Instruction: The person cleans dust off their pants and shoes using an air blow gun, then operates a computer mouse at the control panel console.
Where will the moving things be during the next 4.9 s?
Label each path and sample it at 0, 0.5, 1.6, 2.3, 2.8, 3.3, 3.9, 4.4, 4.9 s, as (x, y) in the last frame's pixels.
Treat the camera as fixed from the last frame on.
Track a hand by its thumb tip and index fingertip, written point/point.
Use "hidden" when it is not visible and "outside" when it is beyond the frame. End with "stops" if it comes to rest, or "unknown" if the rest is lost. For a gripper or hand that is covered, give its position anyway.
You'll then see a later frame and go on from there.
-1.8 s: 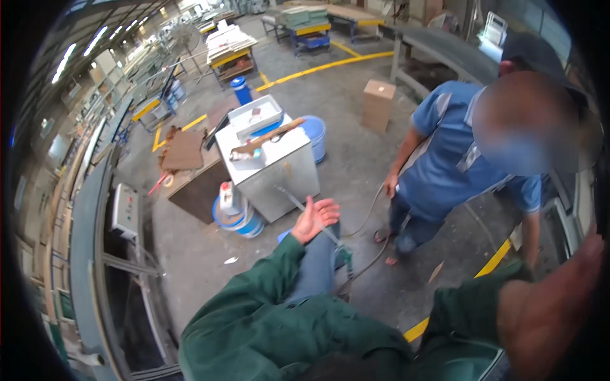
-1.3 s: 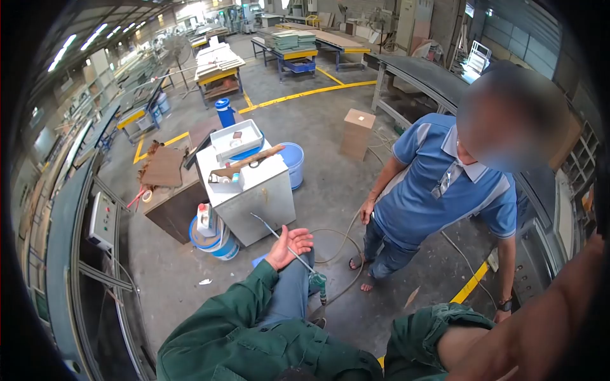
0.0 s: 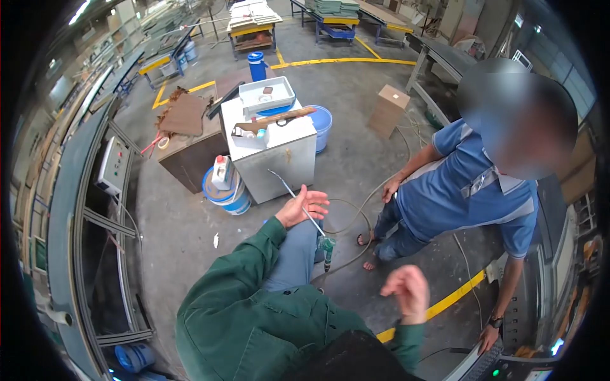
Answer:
green air blow gun with hose: (326, 245) (329, 234) (342, 247) (235, 214) (262, 235) (322, 283) (331, 292) stops
left hand: (303, 185)/(325, 196) (335, 198)/(334, 204) (340, 209)/(341, 222) (204, 189)/(210, 189) (265, 202)/(266, 205) (350, 274)/(349, 269) (338, 295)/(338, 291) (336, 297)/(337, 293) unknown
right hand: (409, 282)/(399, 280) (353, 315)/(351, 316) (344, 322)/(342, 324) (345, 315)/(343, 317) (373, 314)/(374, 313) outside outside unknown

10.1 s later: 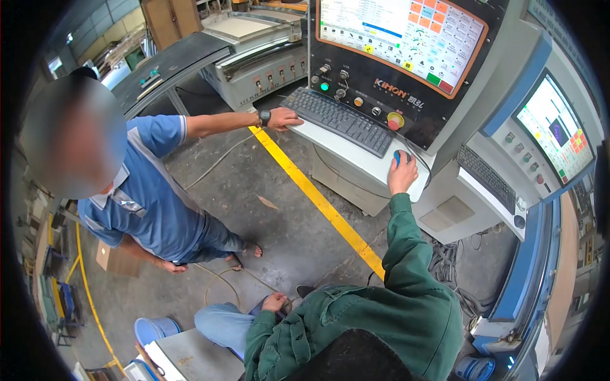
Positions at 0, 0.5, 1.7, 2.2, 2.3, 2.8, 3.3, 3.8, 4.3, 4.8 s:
green air blow gun with hose: (286, 304) (284, 305) (283, 304) (270, 308) (251, 317) (189, 339) stops
left hand: (285, 297)/(283, 296) (285, 296)/(282, 295) (286, 296)/(284, 295) (287, 296)/(284, 295) (288, 297)/(285, 296) (251, 294)/(248, 290) (200, 314)/(200, 314) (189, 321)/(190, 320) (189, 310)/(191, 309) (191, 306)/(193, 306)

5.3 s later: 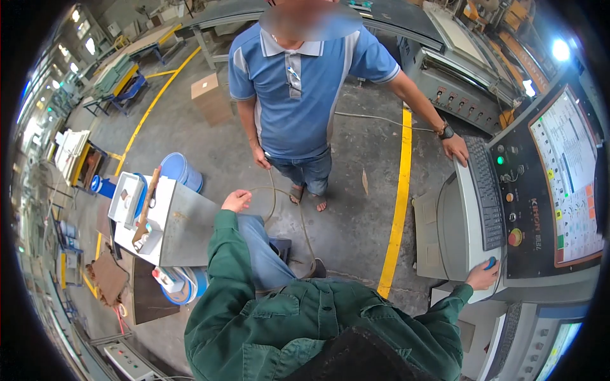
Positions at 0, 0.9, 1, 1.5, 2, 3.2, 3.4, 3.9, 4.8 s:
left hand: (250, 194)/(250, 194) outside outside (326, 377)/(369, 361) outside (318, 354)/(364, 338) outside unknown
right hand: (490, 262)/(500, 262) (490, 261)/(499, 261) (490, 261)/(499, 261) (490, 262)/(500, 261) (491, 262)/(500, 261) (490, 265)/(500, 265) (489, 262)/(499, 262) (500, 233)/(510, 233) (488, 262)/(498, 261)

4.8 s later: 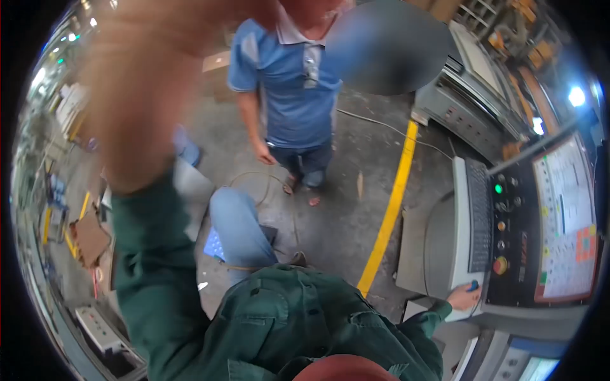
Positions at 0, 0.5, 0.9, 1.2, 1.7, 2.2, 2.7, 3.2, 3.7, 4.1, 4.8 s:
left hand: (352, 127)/(364, 130) (258, 195)/(272, 184) (319, 202)/(333, 182) (251, 211)/(259, 186) (247, 180)/(242, 177) (259, 182)/(254, 180) (264, 183)/(259, 181) (262, 182)/(257, 181) (263, 182)/(259, 181) (299, 215)/(312, 221) (323, 206)/(328, 218)

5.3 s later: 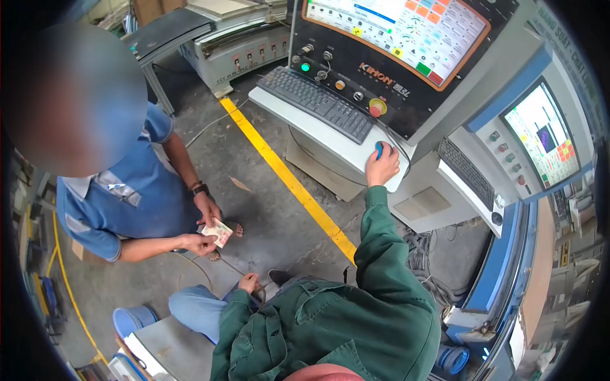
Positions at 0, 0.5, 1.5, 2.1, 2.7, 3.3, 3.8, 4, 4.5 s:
left hand: (257, 273)/(258, 274) (253, 274)/(254, 275) (253, 272)/(254, 274) (255, 272)/(256, 273) (261, 271)/(261, 272) (255, 276)/(255, 276) (253, 276)/(253, 277) (253, 277)/(254, 277) (178, 272)/(178, 269)

